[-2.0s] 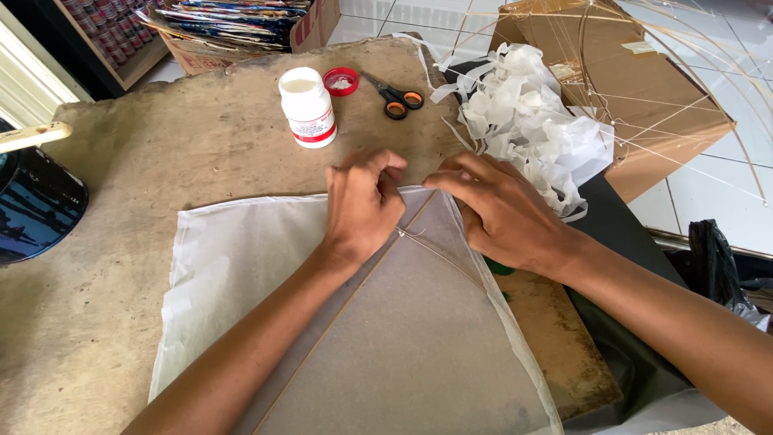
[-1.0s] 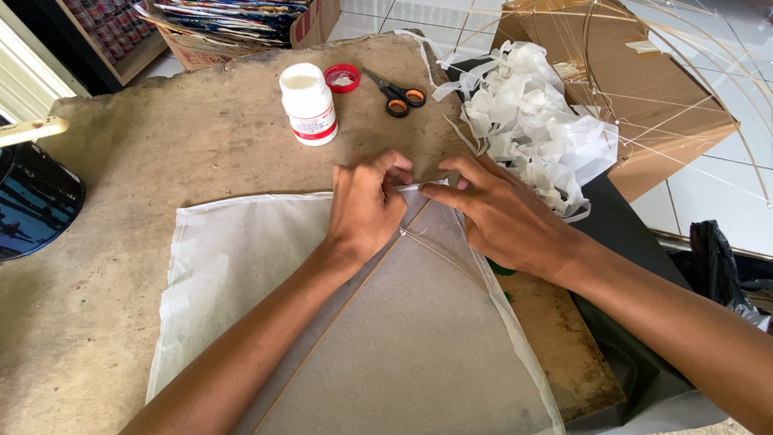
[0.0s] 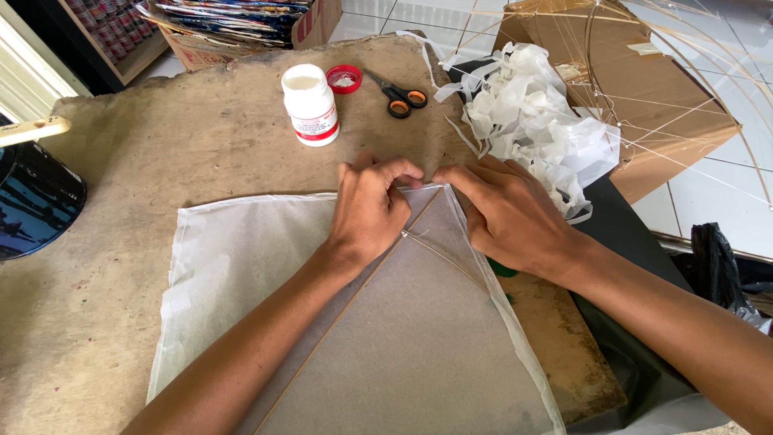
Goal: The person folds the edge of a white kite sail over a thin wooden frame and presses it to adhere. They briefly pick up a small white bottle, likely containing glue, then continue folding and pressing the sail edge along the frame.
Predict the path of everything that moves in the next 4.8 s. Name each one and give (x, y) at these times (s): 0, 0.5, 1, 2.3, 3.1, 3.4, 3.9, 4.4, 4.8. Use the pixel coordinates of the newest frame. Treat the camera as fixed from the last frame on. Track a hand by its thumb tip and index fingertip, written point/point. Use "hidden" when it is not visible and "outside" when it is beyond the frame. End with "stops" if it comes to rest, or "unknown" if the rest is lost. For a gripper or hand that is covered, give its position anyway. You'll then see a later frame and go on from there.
white kite with thin wooden frame: (344, 314) (346, 315) (344, 317) (338, 317) (329, 322) stops
left hand: (390, 189)/(422, 182) (397, 191)/(424, 185) (392, 185)/(405, 187) (360, 165)/(376, 148) (347, 199)/(359, 195) (351, 202)/(360, 196) stops
right hand: (481, 204)/(432, 177) (478, 209)/(429, 180) (476, 210)/(427, 187) (436, 219)/(407, 195) (391, 219)/(382, 214) (396, 223)/(384, 215) (400, 221)/(389, 209) (402, 227)/(393, 212) (405, 226)/(398, 206)

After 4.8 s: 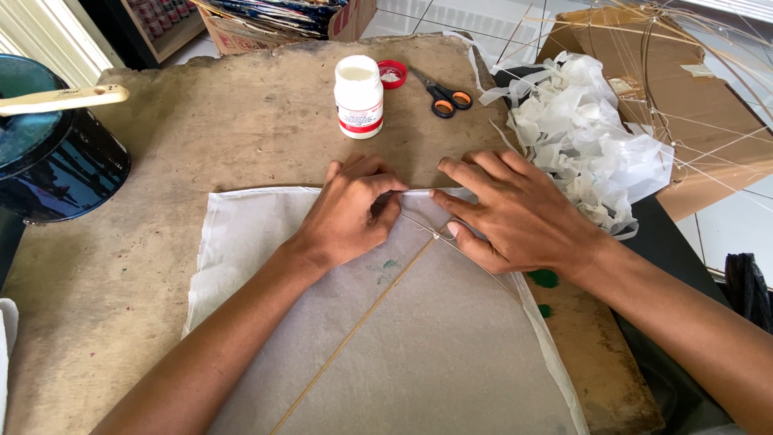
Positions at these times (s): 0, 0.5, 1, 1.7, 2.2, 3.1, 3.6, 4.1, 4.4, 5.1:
left hand: (398, 199)/(404, 197) (396, 198)/(404, 196) (392, 200)/(406, 205) (391, 204)/(402, 215) (379, 194)/(413, 194) (355, 202)/(364, 192) (356, 208)/(365, 198) (353, 207)/(363, 201) stops
right hand: (453, 226)/(445, 205) (453, 228)/(450, 203) (464, 230)/(418, 194) (482, 225)/(433, 185) (489, 219)/(441, 178) (436, 221)/(414, 200) (402, 217)/(388, 210) (406, 225)/(392, 206) (404, 232)/(397, 207) (409, 233)/(417, 204)

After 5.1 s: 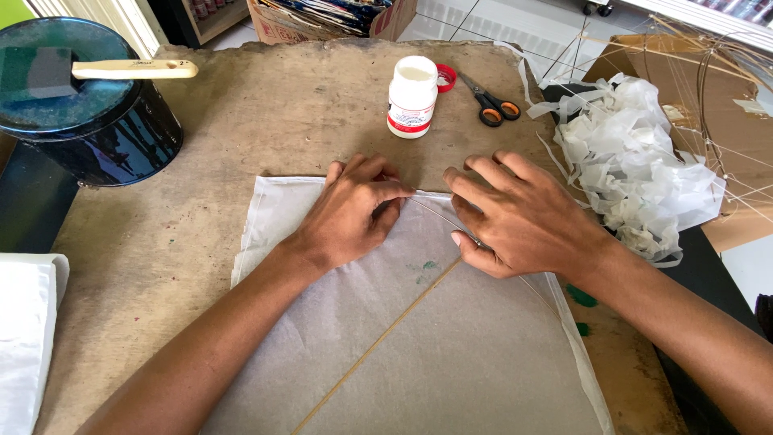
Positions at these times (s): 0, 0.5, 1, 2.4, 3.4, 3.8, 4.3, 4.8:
left hand: (398, 203)/(406, 202) (395, 203)/(412, 203) (386, 205)/(412, 207) (372, 195)/(406, 194) (377, 199)/(407, 194) stops
right hand: (455, 235)/(464, 208) (461, 225)/(431, 198) (473, 232)/(433, 181) (472, 215)/(444, 180) (460, 228)/(432, 208) (457, 228)/(425, 204) (452, 228)/(436, 206) (436, 222)/(420, 194)

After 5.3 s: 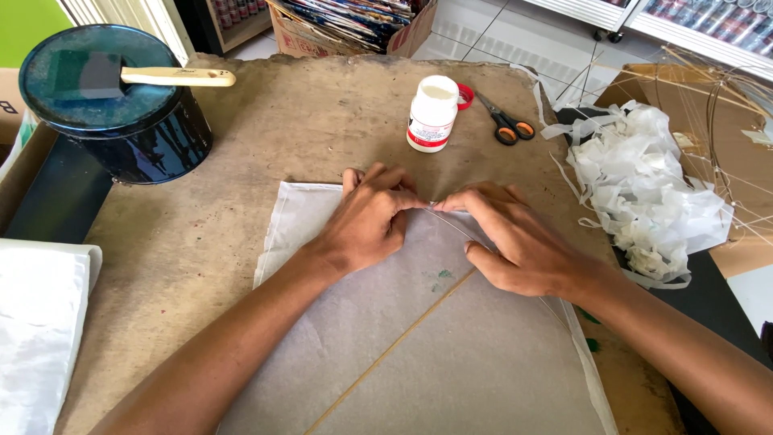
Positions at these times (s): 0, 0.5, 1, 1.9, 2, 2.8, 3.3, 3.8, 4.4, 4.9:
white kite with thin wooden frame: (418, 320) (414, 323) (419, 321) (397, 328) (398, 324) (407, 322) (411, 314) stops
left hand: (398, 212)/(422, 212) (399, 215)/(421, 216) (401, 213)/(424, 213) (400, 240)/(398, 239) (415, 267)/(400, 263) (418, 318)/(407, 292) (413, 325)/(402, 300) (415, 326)/(395, 295) (413, 333)/(391, 304) (411, 336)/(395, 294)
right hand: (472, 247)/(441, 214) (488, 242)/(461, 211) (491, 239)/(455, 194) (475, 225)/(466, 191) (480, 222)/(470, 189) (493, 226)/(475, 189) (493, 225)/(476, 190) (487, 223)/(473, 189) (477, 215)/(467, 196) (471, 219)/(458, 195)

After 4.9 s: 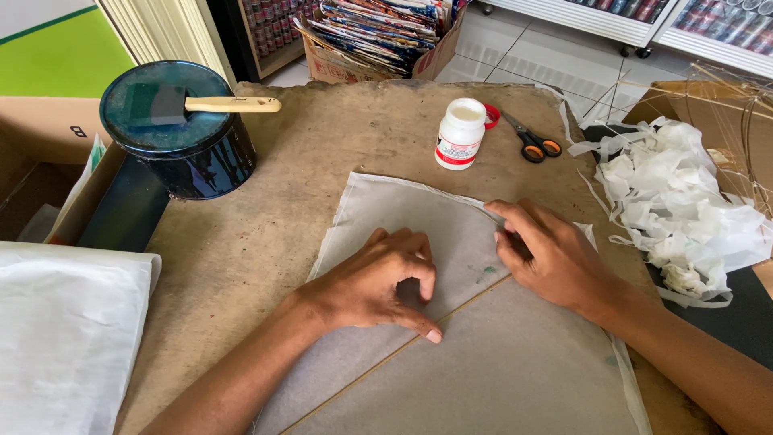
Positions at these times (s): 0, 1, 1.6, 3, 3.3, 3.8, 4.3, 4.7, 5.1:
left hand: (440, 345)/(424, 303) (454, 316)/(435, 236) (436, 273)/(403, 210) (442, 260)/(415, 203) (442, 269)/(418, 206) (464, 313)/(444, 222) (460, 316)/(451, 279) (460, 311)/(454, 314) (459, 313)/(454, 316)
right hand: (497, 233)/(485, 210) (498, 234)/(485, 209) (500, 236)/(486, 210) (503, 233)/(484, 206) (526, 221)/(515, 180) (525, 234)/(517, 198) (519, 219)/(509, 196) (509, 237)/(496, 204) (520, 245)/(499, 214)

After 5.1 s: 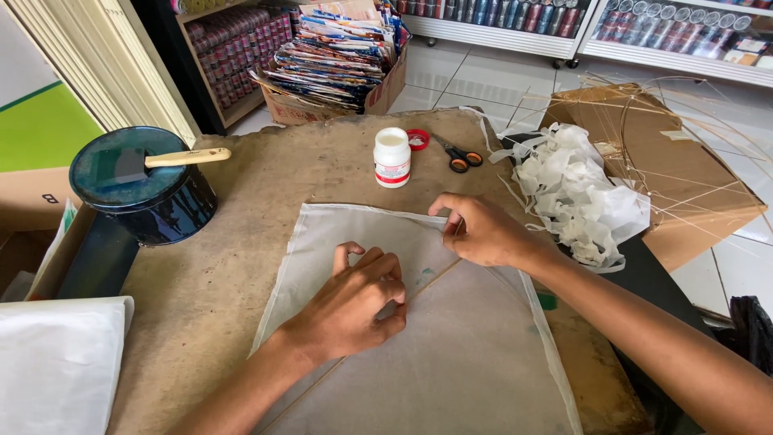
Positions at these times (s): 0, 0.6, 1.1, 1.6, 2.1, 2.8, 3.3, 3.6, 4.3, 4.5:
white kite with thin wooden frame: (396, 312) (397, 311) (401, 317) (379, 312) (382, 338) (384, 354) (387, 351) (400, 349) (400, 347) (409, 338)
left hand: (398, 307)/(395, 310) (396, 318)/(392, 317) (396, 320)/(404, 296) (402, 249)/(390, 221) (425, 258)/(417, 223) (464, 307)/(460, 251) (473, 311)/(472, 253) (486, 312)/(486, 251) (473, 308)/(472, 250) (453, 303)/(454, 248)
right hand: (448, 243)/(430, 219) (451, 243)/(432, 218) (453, 262)/(434, 230) (464, 275)/(441, 232) (452, 294)/(437, 266) (455, 227)/(440, 208) (457, 221)/(437, 203) (461, 205)/(441, 194) (468, 202)/(448, 186) (480, 196)/(457, 181)

